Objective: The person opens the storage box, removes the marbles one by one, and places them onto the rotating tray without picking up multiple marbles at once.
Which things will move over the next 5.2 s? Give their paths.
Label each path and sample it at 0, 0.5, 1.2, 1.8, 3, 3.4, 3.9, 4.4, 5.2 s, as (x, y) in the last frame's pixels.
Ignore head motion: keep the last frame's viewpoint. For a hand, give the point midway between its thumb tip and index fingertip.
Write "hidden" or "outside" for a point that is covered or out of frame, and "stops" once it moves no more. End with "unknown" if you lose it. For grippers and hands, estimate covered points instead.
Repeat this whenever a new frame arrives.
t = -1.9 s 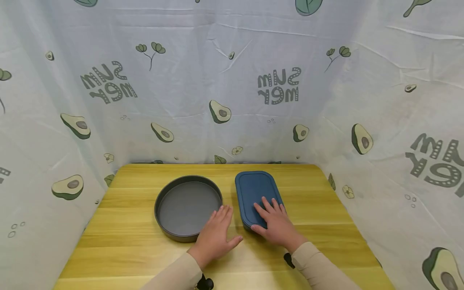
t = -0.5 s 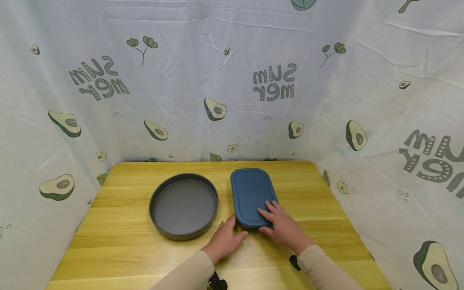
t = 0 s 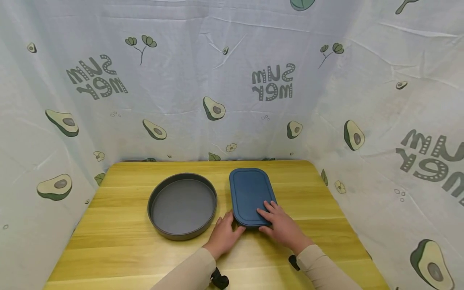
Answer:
blue storage box lid: (253, 197) (253, 197) (253, 196) (253, 197) (254, 194) (255, 194) (256, 191) (261, 187) (264, 186)
right hand: (267, 221) (268, 221) (269, 221) (269, 221) (270, 219) (271, 218) (272, 217) (276, 214) (282, 211)

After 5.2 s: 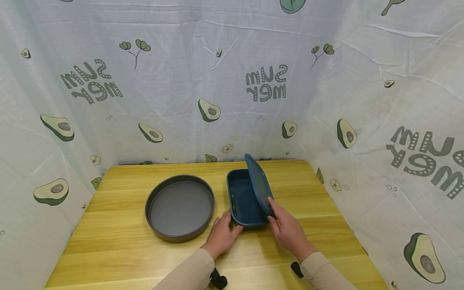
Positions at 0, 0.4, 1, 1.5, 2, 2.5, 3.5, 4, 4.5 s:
blue storage box lid: (260, 185) (263, 185) (270, 183) (272, 188) (275, 189) (276, 189) (278, 190) (281, 190) (283, 190)
right hand: (278, 209) (280, 207) (286, 205) (289, 203) (293, 202) (293, 204) (294, 208) (297, 208) (303, 209)

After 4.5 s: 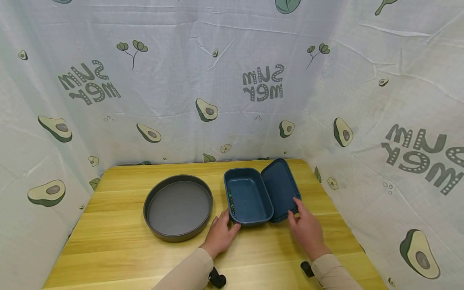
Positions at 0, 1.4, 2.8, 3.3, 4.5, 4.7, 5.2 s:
blue storage box lid: (281, 189) (287, 192) (289, 195) (289, 198) stops
right hand: (300, 207) (313, 209) (319, 215) (319, 218) (318, 224) stops

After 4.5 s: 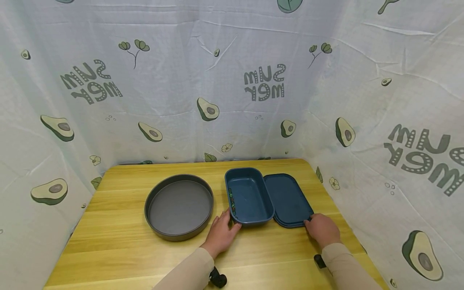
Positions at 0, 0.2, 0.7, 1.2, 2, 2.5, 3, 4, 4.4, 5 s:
right hand: (319, 224) (319, 225) (318, 224) (318, 224) (318, 225) (317, 225) (317, 225) (308, 210) (299, 206) (281, 204)

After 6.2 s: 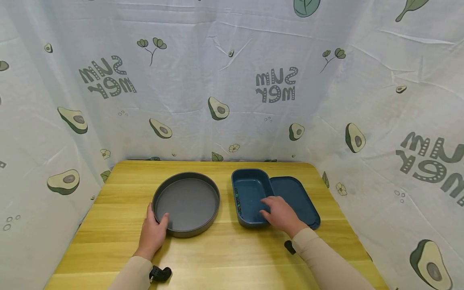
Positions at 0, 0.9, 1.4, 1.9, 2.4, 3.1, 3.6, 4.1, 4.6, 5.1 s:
right hand: (270, 210) (256, 198) (249, 186) (248, 188) (253, 208) (254, 214) (256, 215) (259, 216) (263, 217) (254, 219)

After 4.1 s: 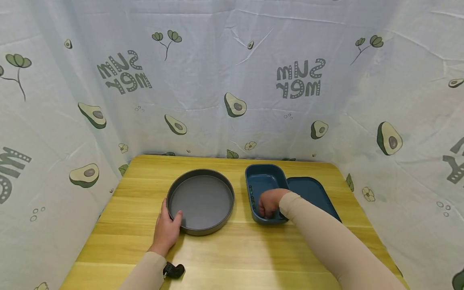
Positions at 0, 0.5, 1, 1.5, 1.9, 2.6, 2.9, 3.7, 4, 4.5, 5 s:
dark glass marble: hidden hidden hidden hidden hidden (244, 200) (233, 198) (224, 199) (214, 221) stops
right hand: (276, 219) (279, 221) (270, 222) (272, 226) (270, 227) (253, 203) (241, 200) (229, 201) (228, 200) (261, 205) (273, 226)

